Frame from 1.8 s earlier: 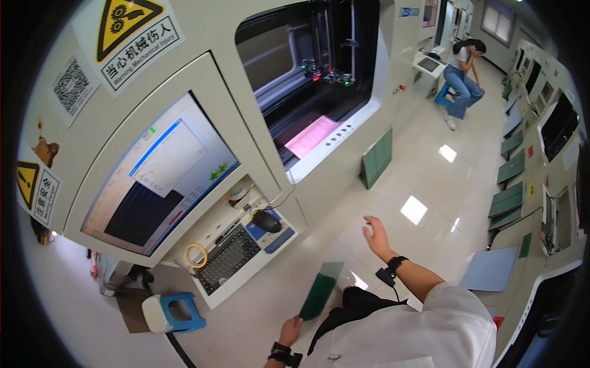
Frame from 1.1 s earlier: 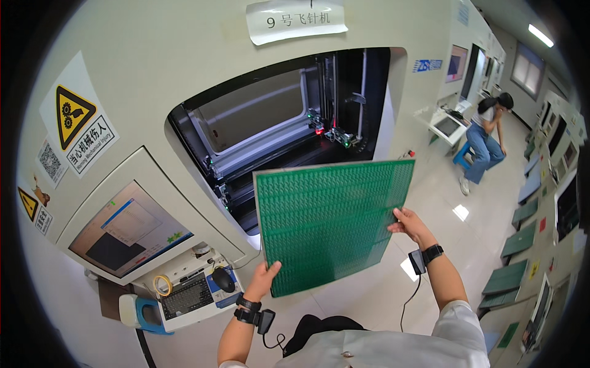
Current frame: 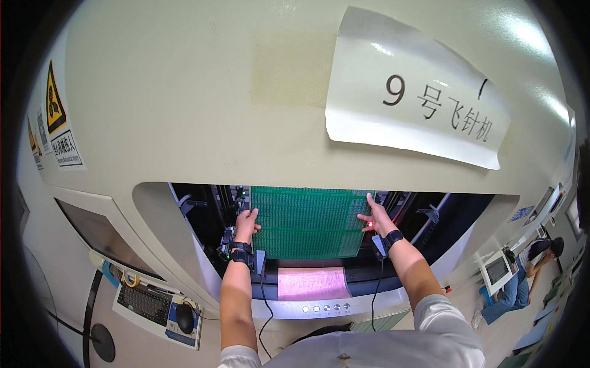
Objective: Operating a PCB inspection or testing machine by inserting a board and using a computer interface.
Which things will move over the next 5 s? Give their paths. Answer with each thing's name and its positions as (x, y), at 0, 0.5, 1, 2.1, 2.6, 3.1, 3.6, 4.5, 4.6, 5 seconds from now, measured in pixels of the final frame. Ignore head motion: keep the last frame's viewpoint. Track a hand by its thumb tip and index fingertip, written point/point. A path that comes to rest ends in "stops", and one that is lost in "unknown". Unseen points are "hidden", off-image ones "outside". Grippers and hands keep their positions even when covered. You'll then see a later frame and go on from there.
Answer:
green printed circuit board: (309, 219) (306, 221) (314, 228) (308, 221) (302, 222) (305, 178) (314, 176) (311, 175) (312, 177) (316, 184)
left hand: (256, 209)/(257, 214) (253, 203)/(253, 212) (262, 206)/(262, 212) (266, 187)/(251, 175) (248, 194)/(242, 191) (283, 318)/(287, 315) (298, 333)/(298, 330) (300, 328)/(295, 315) (302, 331)/(295, 315) (332, 328)/(331, 311)
right hand: (368, 193)/(364, 201) (366, 191)/(365, 197) (375, 199)/(368, 202) (380, 182)/(371, 183) (370, 185)/(362, 188) (365, 178)/(360, 185) (371, 177)/(367, 185) (368, 174)/(362, 182) stops

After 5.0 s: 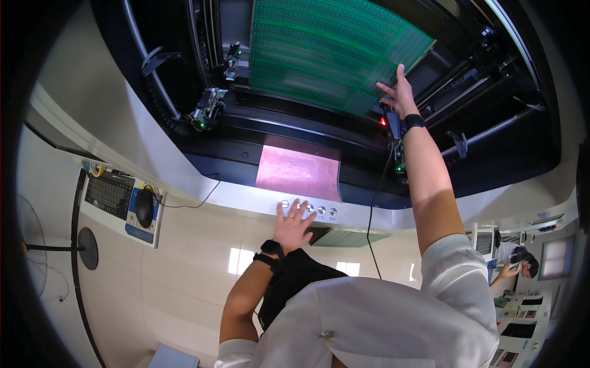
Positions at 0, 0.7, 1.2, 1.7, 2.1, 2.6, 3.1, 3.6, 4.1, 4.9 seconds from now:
left hand: (310, 234)/(313, 213) (315, 234)/(319, 213) (311, 232)/(312, 208) (298, 230)/(297, 208) (305, 234)/(306, 212) (306, 232)/(309, 209) unknown

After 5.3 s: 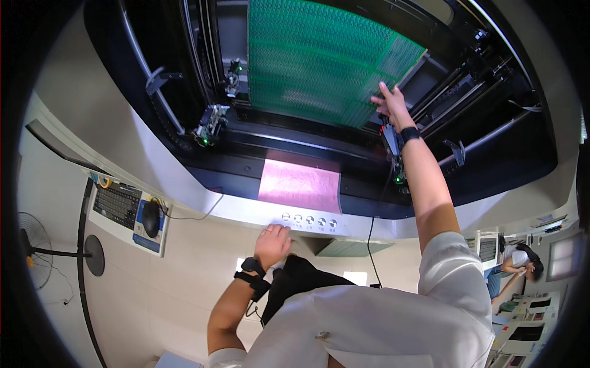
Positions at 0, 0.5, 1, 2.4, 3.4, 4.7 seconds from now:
green printed circuit board: (329, 63) (324, 63) (325, 61) (321, 60) (268, 66) (268, 66)
left hand: (289, 242)/(290, 228) (296, 242)/(307, 222) (297, 241)/(309, 220) (294, 241)/(305, 220) (203, 341)/(211, 332) (103, 197)/(101, 189)
right hand: (379, 82)/(381, 83) (394, 79)/(384, 84) (396, 80)/(384, 83) (390, 79)/(382, 82) (256, 206)/(253, 207) (160, 219)/(160, 205)

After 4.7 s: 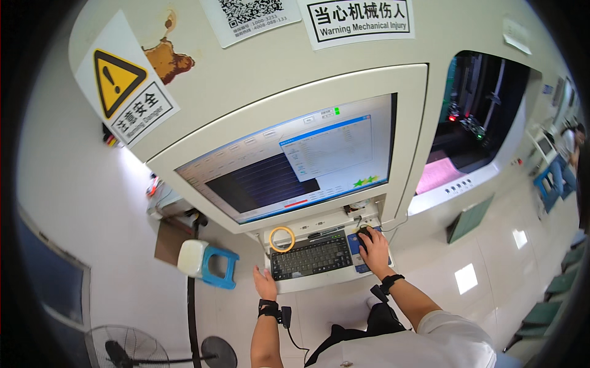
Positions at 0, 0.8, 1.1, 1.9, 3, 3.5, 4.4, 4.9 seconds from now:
yellow tape roll: (282, 239) (282, 239) (282, 239) (281, 240) (268, 230) stops
left hand: (265, 271)/(255, 266) (269, 266)/(260, 260) (269, 267)/(261, 260) (276, 272)/(273, 268) (279, 271)/(276, 266) (280, 271)/(275, 264) (295, 268)/(289, 257) (289, 266)/(284, 256)
right hand: (361, 249)/(361, 234) (363, 250)/(362, 238) (363, 248)/(367, 231) (295, 239)/(299, 231) (284, 232)/(290, 222) (294, 237)/(296, 227) (341, 259)/(332, 249) (336, 256)/(328, 247)

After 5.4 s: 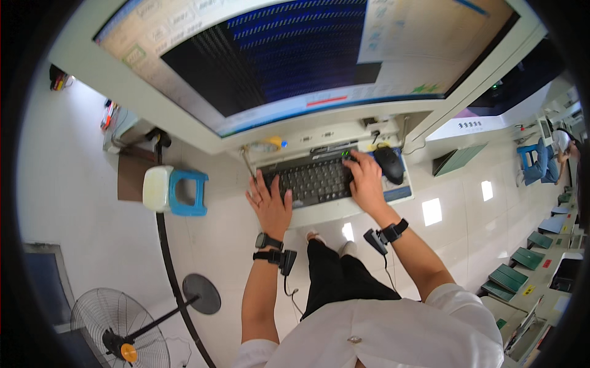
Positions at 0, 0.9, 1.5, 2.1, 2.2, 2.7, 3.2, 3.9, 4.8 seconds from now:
left hand: (290, 191)/(280, 178) (258, 199)/(245, 196) (258, 200)/(245, 197) unknown
right hand: (356, 182)/(347, 163) (375, 175)/(379, 156) stops

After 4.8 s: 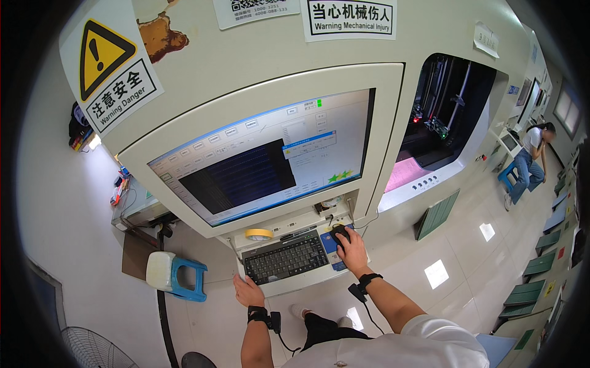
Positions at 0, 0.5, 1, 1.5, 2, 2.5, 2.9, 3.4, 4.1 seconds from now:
yellow tape roll: (259, 235) (283, 257) (280, 259) (243, 243) (233, 236) (244, 232) stops
left hand: (245, 276)/(237, 275) (281, 257)/(279, 243) (296, 266)/(288, 262) (254, 244)/(252, 247) (239, 228)/(235, 228) (250, 229)/(246, 229) (251, 223)/(259, 225) (238, 225)/(238, 225) (245, 239)/(245, 239)

